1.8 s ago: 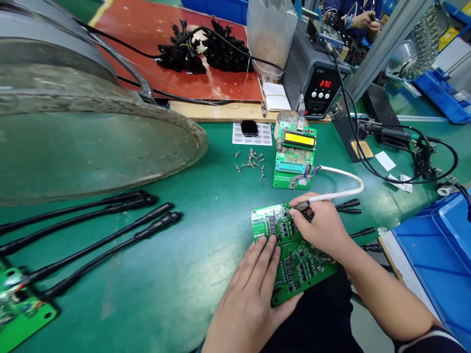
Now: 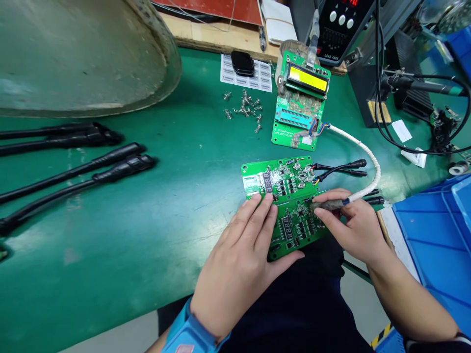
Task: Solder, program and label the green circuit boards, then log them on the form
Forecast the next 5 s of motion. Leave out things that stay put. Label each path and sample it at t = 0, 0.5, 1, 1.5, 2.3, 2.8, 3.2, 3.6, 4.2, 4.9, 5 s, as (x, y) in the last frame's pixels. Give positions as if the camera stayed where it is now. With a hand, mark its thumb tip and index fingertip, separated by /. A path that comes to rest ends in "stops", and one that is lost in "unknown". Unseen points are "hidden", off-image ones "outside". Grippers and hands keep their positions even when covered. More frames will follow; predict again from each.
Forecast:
programming probe with white cable: (331, 205) (325, 203) (322, 203) (321, 203) stops
right hand: (319, 210)/(315, 204) (314, 210)/(309, 204) (313, 210)/(309, 204) (312, 210)/(308, 205) stops

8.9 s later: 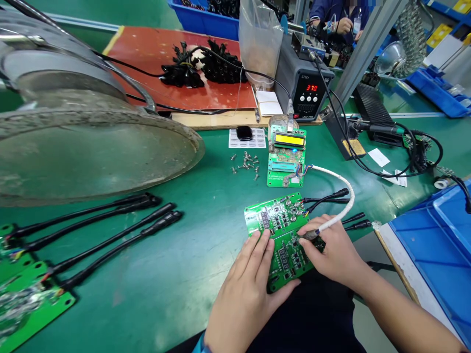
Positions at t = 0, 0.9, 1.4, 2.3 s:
programming probe with white cable: (311, 234) (311, 234) (312, 234) (377, 203)
right hand: (304, 239)/(300, 237) (304, 240)/(300, 237) (303, 240)/(300, 237) (349, 243)/(336, 198)

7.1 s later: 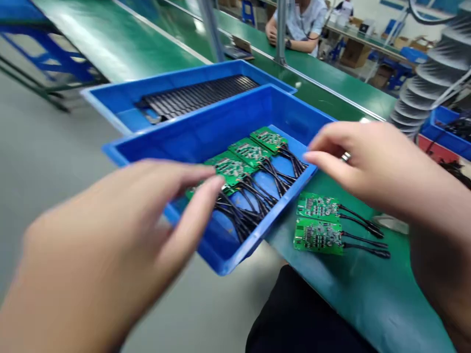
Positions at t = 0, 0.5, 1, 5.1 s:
green circuit board with black leads: (318, 206) (319, 205) (320, 207) (245, 146)
green circuit board with black leads: (319, 236) (324, 238) (324, 245) hidden
left hand: (215, 201)/(218, 182) (316, 259)/(313, 224) (318, 265)/(319, 227) unknown
right hand: (307, 172)/(312, 178) (355, 225)/(346, 210) (356, 225)/(348, 210) (256, 138)/(259, 136)

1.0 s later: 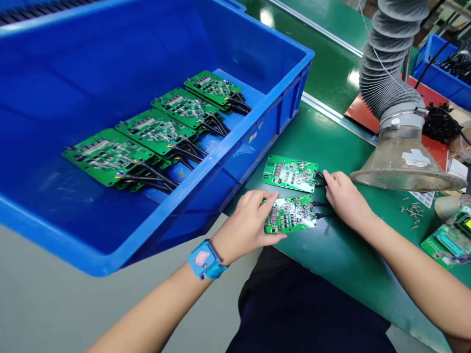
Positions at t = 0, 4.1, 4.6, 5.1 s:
green circuit board with black leads: (290, 173) (120, 78) (124, 109) (92, 122)
right hand: (328, 187)/(320, 172) (142, 63)/(154, 62) (143, 122)/(164, 117) (60, 4)/(132, 53)

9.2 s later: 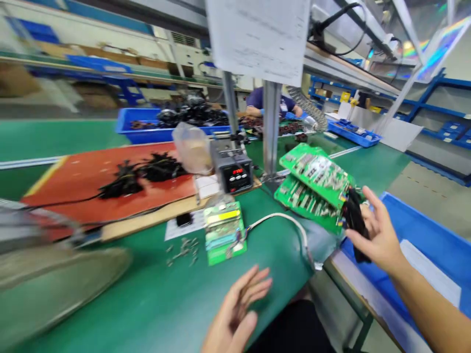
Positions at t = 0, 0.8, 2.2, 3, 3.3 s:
green circuit board with black leads: (309, 203) outside outside outside outside
bunch of green circuit boards with black leads: (318, 174) (214, 319) (278, 260) (272, 265) (272, 267)
left hand: (249, 309)/(255, 271) outside outside outside outside
right hand: (348, 232)/(365, 191) outside/(252, 345) (306, 295)/(301, 304) (274, 295)/(274, 267) (277, 295)/(279, 265)

